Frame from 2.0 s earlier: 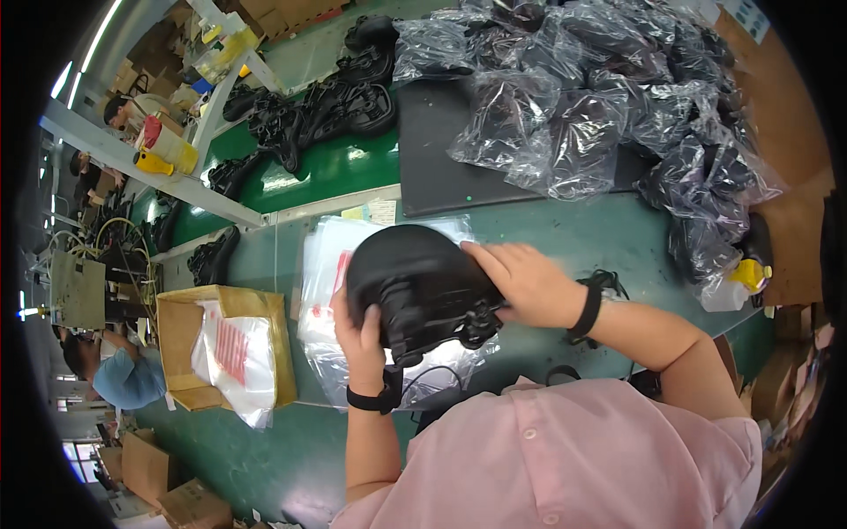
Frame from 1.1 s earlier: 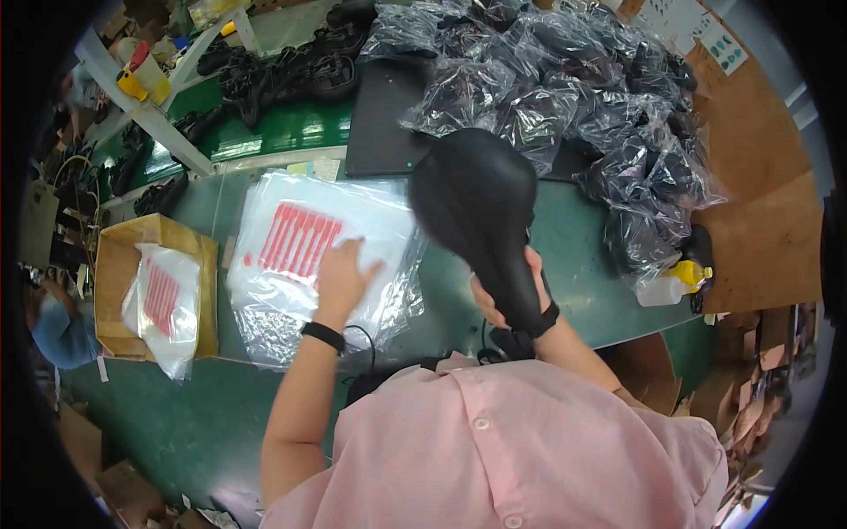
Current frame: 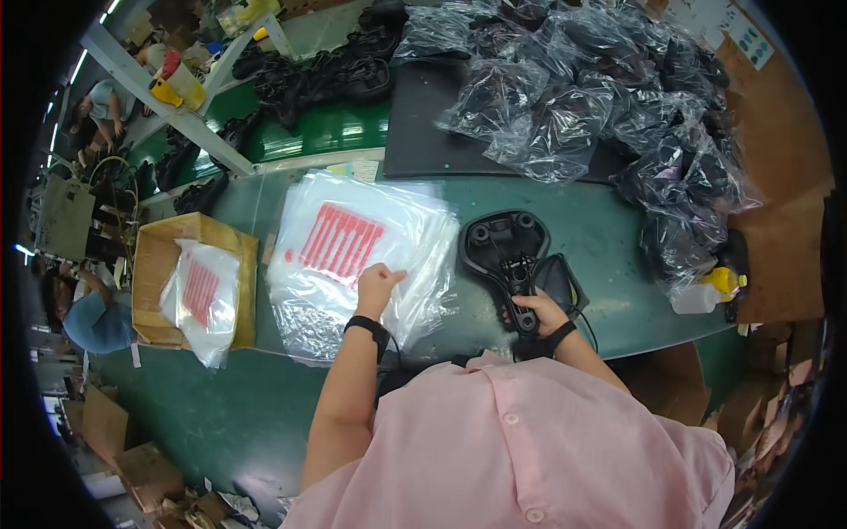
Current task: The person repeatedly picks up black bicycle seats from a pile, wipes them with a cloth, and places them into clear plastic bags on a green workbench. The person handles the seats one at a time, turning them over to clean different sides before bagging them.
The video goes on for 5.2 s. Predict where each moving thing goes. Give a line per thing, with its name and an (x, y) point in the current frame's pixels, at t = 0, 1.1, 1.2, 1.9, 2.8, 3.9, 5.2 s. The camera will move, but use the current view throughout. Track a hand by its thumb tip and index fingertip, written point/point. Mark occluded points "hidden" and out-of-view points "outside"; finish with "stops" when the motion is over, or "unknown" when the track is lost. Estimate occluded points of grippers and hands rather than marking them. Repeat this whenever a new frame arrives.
black bicycle seat: (508, 262) (365, 219) (351, 232) (412, 202) (498, 105) stops
black bicycle seat: hidden hidden hidden hidden hidden (449, 166) (473, 271)
clear plastic bag with red print: (364, 258) (339, 272) (342, 270) (415, 199) (489, 113) (492, 104) (492, 104)
left hand: (396, 271)/(387, 282) (305, 254)/(315, 251) (307, 252)/(318, 249) (414, 336)/(424, 328) (345, 109)/(334, 86) (444, 238)/(433, 190) (457, 270)/(454, 287)
right hand: (516, 299)/(512, 289) (398, 277)/(410, 238) (393, 279)/(402, 239) (405, 259)/(421, 236) (475, 171)/(490, 144) (475, 246)/(471, 198) (491, 272)/(490, 284)

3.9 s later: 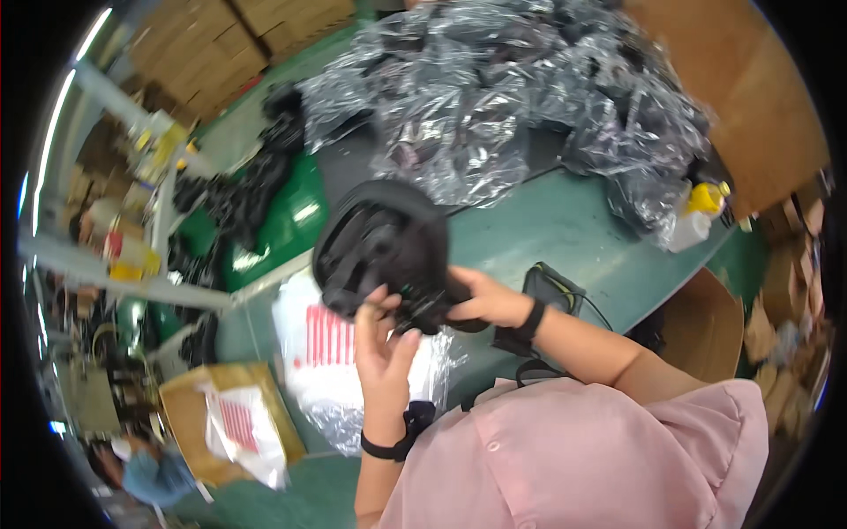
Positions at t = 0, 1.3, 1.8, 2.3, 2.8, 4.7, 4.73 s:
black bicycle seat: (388, 258) (462, 318) (464, 321) (465, 317) (464, 319) (468, 291) (467, 296)
left hand: (413, 331)/(383, 293) (448, 325)/(453, 338) (456, 335)/(452, 336) (454, 327)/(462, 338) (463, 333)/(461, 338) (390, 351)/(389, 366) (386, 352)/(387, 366)
right hand: (447, 315)/(423, 271) (479, 312)/(483, 322) (485, 313)/(497, 327) (491, 315)/(495, 320) (491, 310)/(500, 327) (495, 337)/(492, 296) (496, 337)/(494, 295)

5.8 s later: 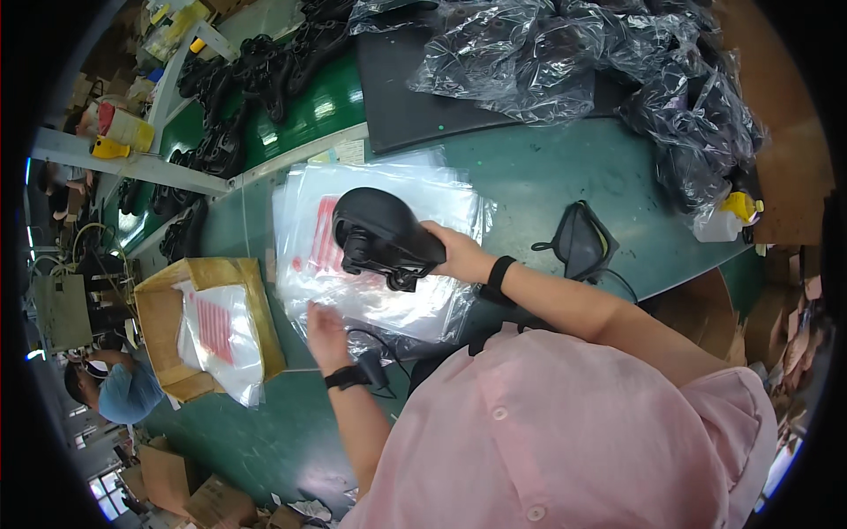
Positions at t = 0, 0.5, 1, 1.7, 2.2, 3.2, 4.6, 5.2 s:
black bicycle seat: (385, 237) (373, 281) (397, 236) (660, 7) hidden hidden hidden hidden
black bicycle seat: hidden hidden hidden (304, 54) (316, 44) (407, 210) (744, 136) (795, 125)
clear plastic bag with red print: (371, 258) (371, 262) (381, 222) outside hidden hidden hidden hidden
dark gray cloth: (582, 241) (582, 241) (582, 241) (582, 241) (582, 241) (582, 241) (576, 265) (576, 194)
left hand: (318, 304)/(322, 300) (320, 282)/(327, 269) (410, 318)/(420, 299) (295, 107)/(281, 101) (311, 87)/(288, 86) (497, 253)/(488, 181) (561, 261)/(559, 236) (570, 186)/(553, 178)
right hand: (427, 275)/(415, 229) (433, 278)/(405, 247) (435, 278)/(426, 250) (671, 18)/(663, 20) (544, 56)/(539, 50) (470, 282)/(443, 221) (776, 169)/(735, 154) (794, 180)/(785, 155)

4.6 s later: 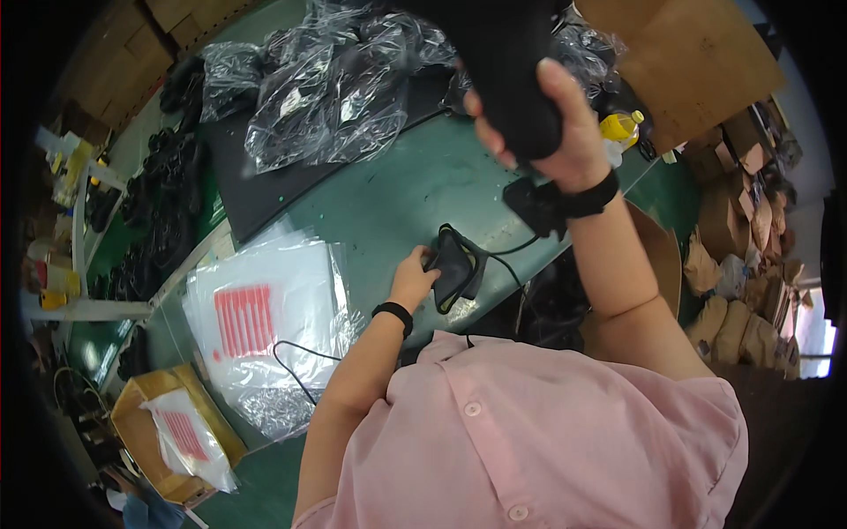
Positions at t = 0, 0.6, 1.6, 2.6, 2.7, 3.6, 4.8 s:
black bicycle seat: (503, 53) outside (330, 267) (372, 243) (372, 244) (279, 330) outside
clear plastic bag with red print: (265, 324) (265, 324) (265, 324) (274, 326) (273, 325) (270, 323) outside
dark gray cloth: (455, 267) (426, 202) (435, 202) stops
left hand: (436, 270)/(427, 248) (409, 199)/(399, 198) (331, 328)/(304, 316) (325, 324)/(318, 322) (318, 323)/(315, 325) (242, 348)/(246, 340) (183, 266)/(193, 268)
right hand: (546, 57)/(482, 81) (603, 53)/(592, 37) (383, 306)/(371, 275) (409, 276)/(399, 263) (410, 275)/(400, 264) (336, 321)/(311, 301) (421, 3)/(415, 3)

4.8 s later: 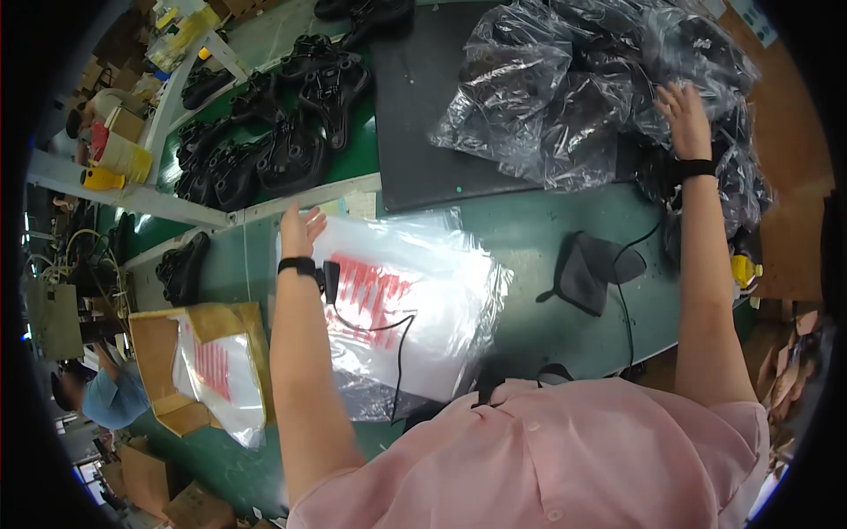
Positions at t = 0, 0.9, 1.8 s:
black bicycle seat: (290, 156) (405, 306) (535, 269)
left hand: (293, 202)/(300, 206) (352, 345)/(308, 320) (459, 345)/(440, 319)
right hand: (683, 92)/(671, 83) (531, 245)/(471, 228) (557, 317)/(549, 307)

